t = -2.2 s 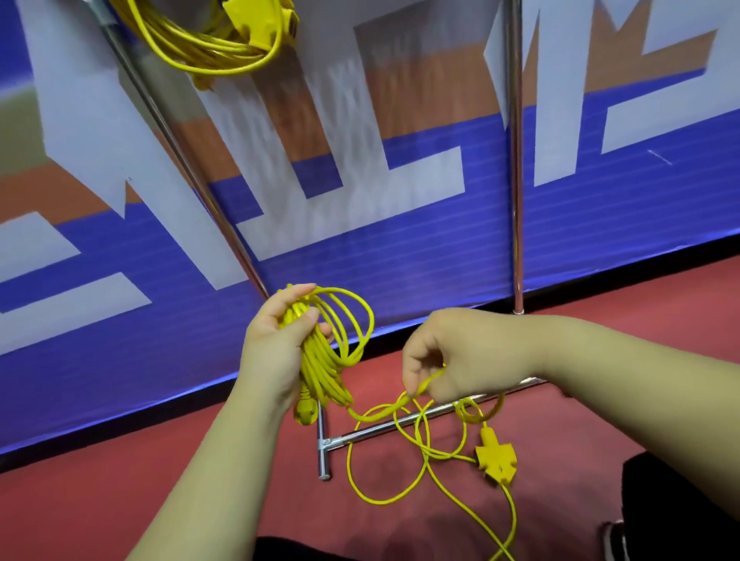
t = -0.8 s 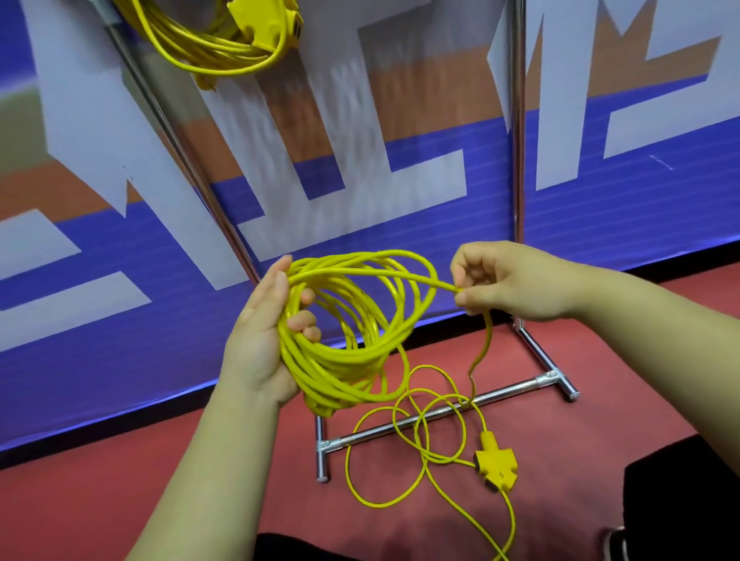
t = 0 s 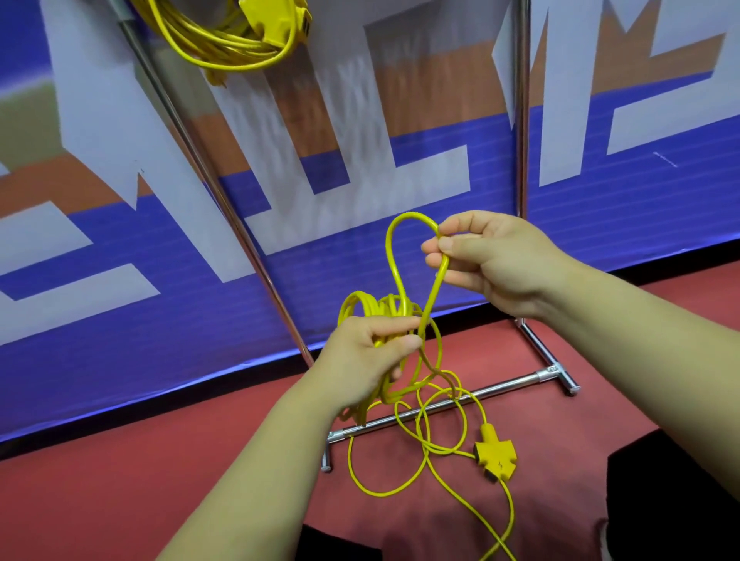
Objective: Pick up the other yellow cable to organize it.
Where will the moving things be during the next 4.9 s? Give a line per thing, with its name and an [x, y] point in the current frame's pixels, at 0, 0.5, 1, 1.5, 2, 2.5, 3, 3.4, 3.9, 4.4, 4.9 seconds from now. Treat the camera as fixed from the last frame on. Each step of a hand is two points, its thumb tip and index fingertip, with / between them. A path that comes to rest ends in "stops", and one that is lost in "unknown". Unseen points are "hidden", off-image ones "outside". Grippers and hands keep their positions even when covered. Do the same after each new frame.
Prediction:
yellow extension cable with socket block: [391, 318] [370, 339] [309, 331] [329, 369] [304, 343] [311, 348] [377, 358] [407, 376] [353, 349] [399, 349] [416, 386]
left hand: [414, 336]/[425, 319] [365, 283]/[378, 285] [252, 257]/[263, 248] [305, 297]/[314, 285] [255, 291]/[261, 263] [288, 293]/[272, 269] [358, 289]/[374, 280] [415, 319]/[397, 266] [338, 302]/[323, 256] [391, 352]/[412, 338] [447, 346]/[446, 333]
right hand: [439, 241]/[439, 231] [447, 286]/[450, 272] [417, 341]/[420, 334] [463, 315]/[457, 319] [443, 385]/[437, 387] [405, 406]/[390, 403] [412, 297]/[409, 291] [412, 286]/[455, 287] [434, 296]/[433, 290] [427, 275]/[431, 270] [424, 263]/[423, 254]

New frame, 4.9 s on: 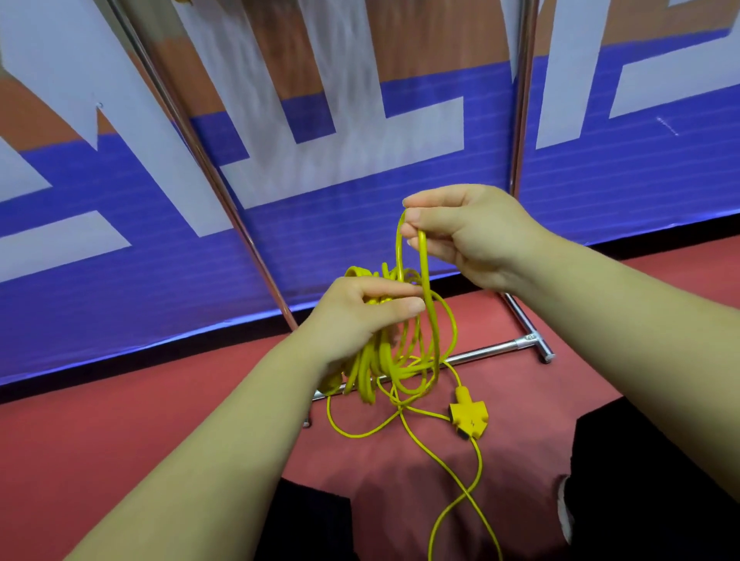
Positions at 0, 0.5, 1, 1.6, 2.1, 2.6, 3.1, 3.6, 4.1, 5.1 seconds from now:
yellow extension cable with socket block: [391, 345] [379, 315] [315, 273] [325, 323] [303, 299] [342, 328] [394, 342] [368, 332] [358, 335] [418, 337]
left hand: [425, 305]/[425, 293] [396, 258]/[395, 272] [264, 198]/[277, 205] [308, 273]/[318, 242] [266, 240]/[265, 223] [340, 253]/[357, 252] [425, 306]/[417, 240] [358, 269]/[373, 217] [360, 296]/[376, 292] [457, 318]/[456, 326]
right hand: [406, 217]/[406, 206] [431, 247]/[453, 225] [397, 352]/[390, 349] [463, 246]/[459, 239] [416, 366]/[404, 365] [376, 311]/[378, 293] [414, 276]/[449, 245] [450, 258]/[455, 243] [430, 232]/[437, 225] [428, 232]/[430, 233]

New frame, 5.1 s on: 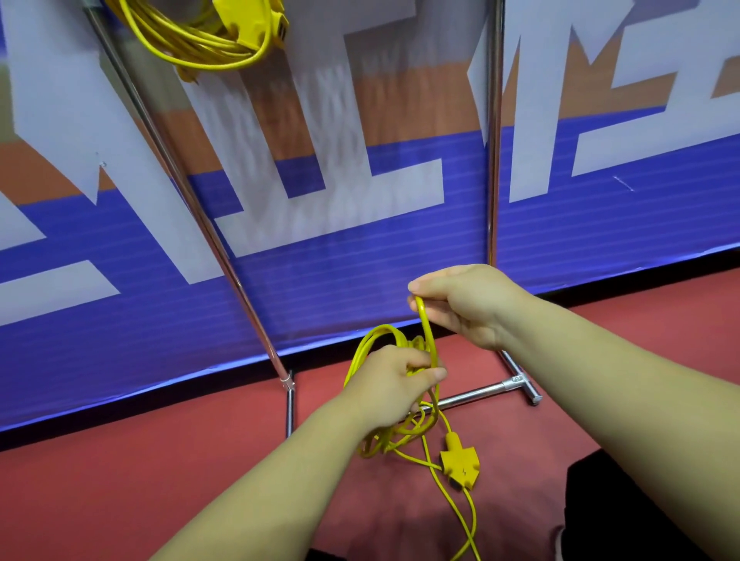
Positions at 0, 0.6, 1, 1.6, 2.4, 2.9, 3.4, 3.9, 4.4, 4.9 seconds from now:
yellow extension cable with socket block: [405, 387] [294, 330] [227, 338] [204, 355] [301, 388] [288, 348] [321, 377] [370, 399] [376, 419] [354, 382]
left hand: [442, 367]/[441, 375] [234, 256]/[256, 261] [135, 271]/[162, 273] [117, 299]/[145, 291] [281, 312]/[291, 299] [243, 289]/[243, 265] [308, 310]/[310, 289] [373, 317]/[382, 307] [402, 390]/[407, 330] [329, 335]/[334, 254]
right hand: [411, 287]/[413, 287] [414, 384]/[421, 362] [361, 420]/[367, 394] [351, 372]/[360, 359] [463, 340]/[458, 343] [407, 403]/[405, 408] [369, 354]/[357, 351] [409, 323]/[433, 300] [388, 328]/[422, 307] [433, 298]/[455, 288]

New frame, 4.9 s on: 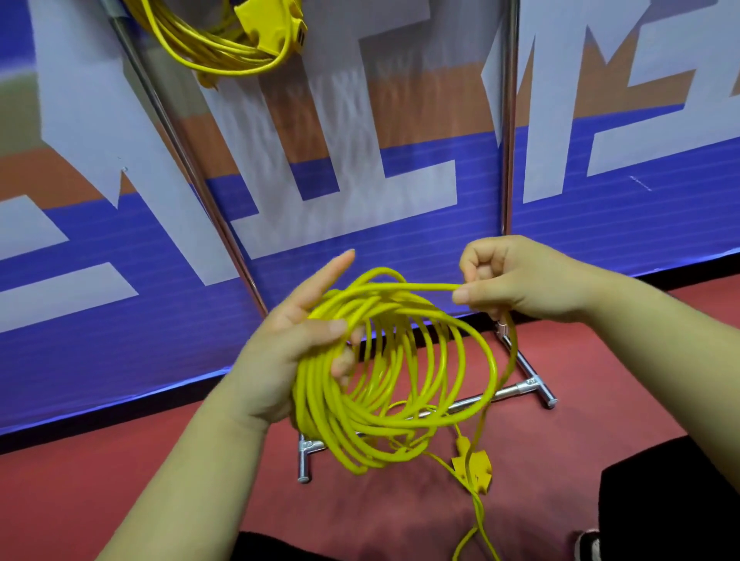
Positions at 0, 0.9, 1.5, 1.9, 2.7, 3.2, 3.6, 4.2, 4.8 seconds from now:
yellow extension cable with socket block: [376, 382] [388, 401] [453, 396] [382, 331] [280, 394] [272, 361] [286, 372] [398, 391] [449, 388]
left hand: [353, 334]/[356, 255] [410, 363]/[425, 343] [471, 351]/[474, 354] [348, 269]/[356, 267] [264, 321]/[271, 305] [214, 300]/[222, 283] [251, 308]/[261, 293] [362, 293]/[403, 307] [438, 324]/[436, 268]
right hand: [453, 298]/[474, 288] [429, 271]/[435, 265] [455, 262]/[462, 250] [461, 351]/[477, 337] [401, 297]/[397, 286] [439, 437]/[432, 443] [372, 451]/[361, 449] [402, 304]/[409, 295] [468, 280]/[485, 275]

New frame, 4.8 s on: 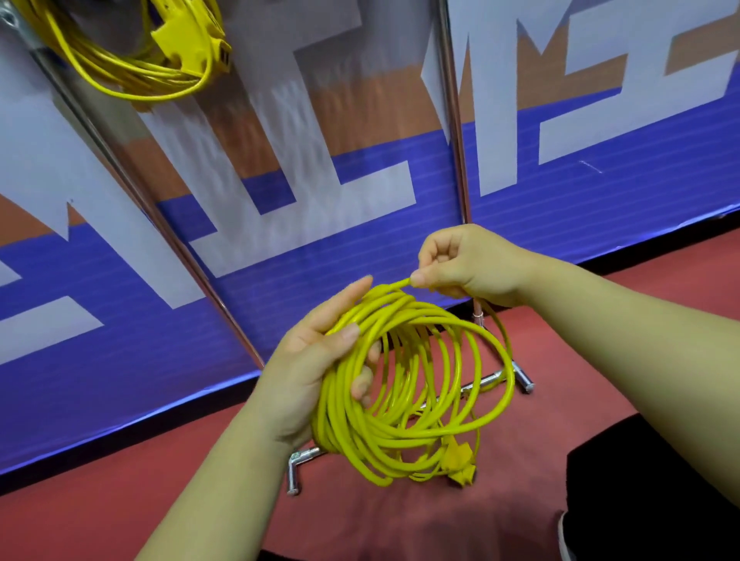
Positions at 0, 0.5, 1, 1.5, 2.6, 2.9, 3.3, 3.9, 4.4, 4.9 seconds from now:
yellow extension cable with socket block: [393, 393] [284, 364] [345, 421] [347, 385] [257, 402] [224, 391] [252, 401] [363, 404] [401, 383] [283, 366]
left hand: [365, 335]/[370, 277] [243, 315]/[249, 304] [365, 376]/[376, 356] [337, 322]/[351, 325] [194, 330]/[206, 310] [155, 331]/[164, 310] [231, 332]/[236, 312] [332, 325]/[372, 309] [380, 343]/[374, 268] [239, 315]/[247, 270]
right hand: [410, 283]/[427, 277] [408, 313]/[412, 304] [331, 306]/[342, 288] [402, 303]/[409, 285] [429, 360]/[432, 358] [368, 447]/[367, 452] [306, 425]/[282, 430] [380, 274]/[389, 254] [416, 265]/[434, 279] [399, 383]/[405, 362]

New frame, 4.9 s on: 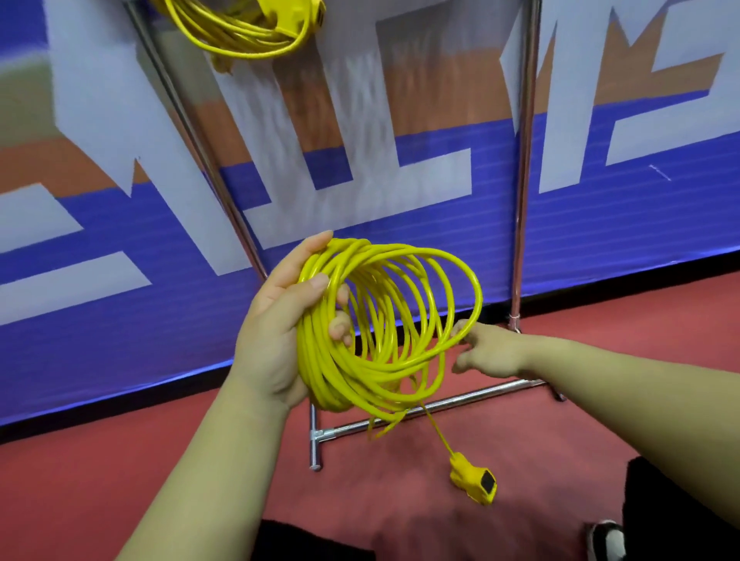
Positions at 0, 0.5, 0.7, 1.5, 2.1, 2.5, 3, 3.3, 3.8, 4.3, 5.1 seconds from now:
yellow extension cable with socket block: [370, 335] [301, 345] [277, 356] [312, 374] [390, 369] [368, 350] [338, 346] [315, 346] [348, 339] [379, 320] [447, 375]
left hand: [332, 279]/[342, 235] [231, 293]/[237, 251] [234, 306]/[233, 272] [300, 325]/[310, 303] [399, 326]/[411, 331] [356, 287]/[363, 289] [300, 273]/[315, 276] [299, 283]/[310, 287] [356, 311]/[362, 319] [385, 316]/[388, 319] [454, 335]/[457, 345]
right hand: [452, 372]/[458, 352] [405, 409]/[392, 394] [406, 396]/[407, 378] [428, 326]/[420, 323] [441, 292]/[438, 280] [468, 357]/[475, 327] [427, 385]/[431, 373] [411, 347]/[410, 336] [439, 284]/[426, 268] [477, 240]/[473, 236] [503, 238]/[508, 233]

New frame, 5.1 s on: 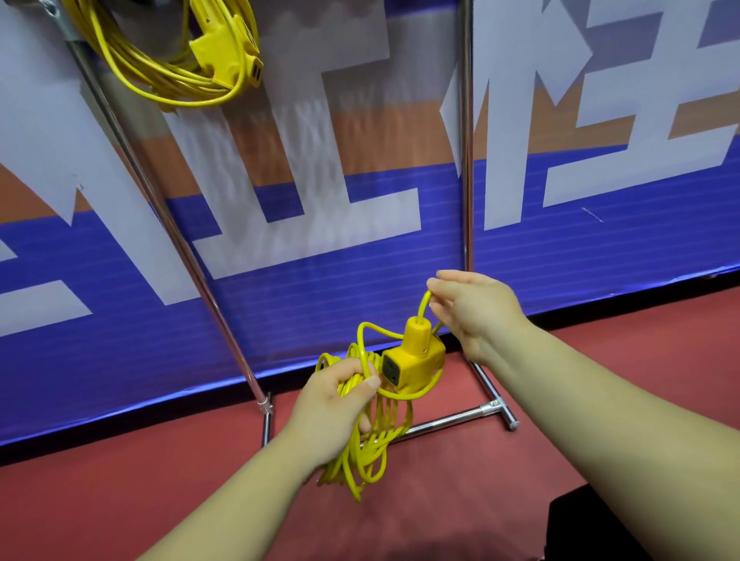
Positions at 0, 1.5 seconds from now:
yellow extension cable with socket block: [370, 416] [289, 407]
left hand: [379, 376]/[381, 386] [287, 348]/[289, 324]
right hand: [427, 281]/[433, 275] [410, 324]/[418, 329]

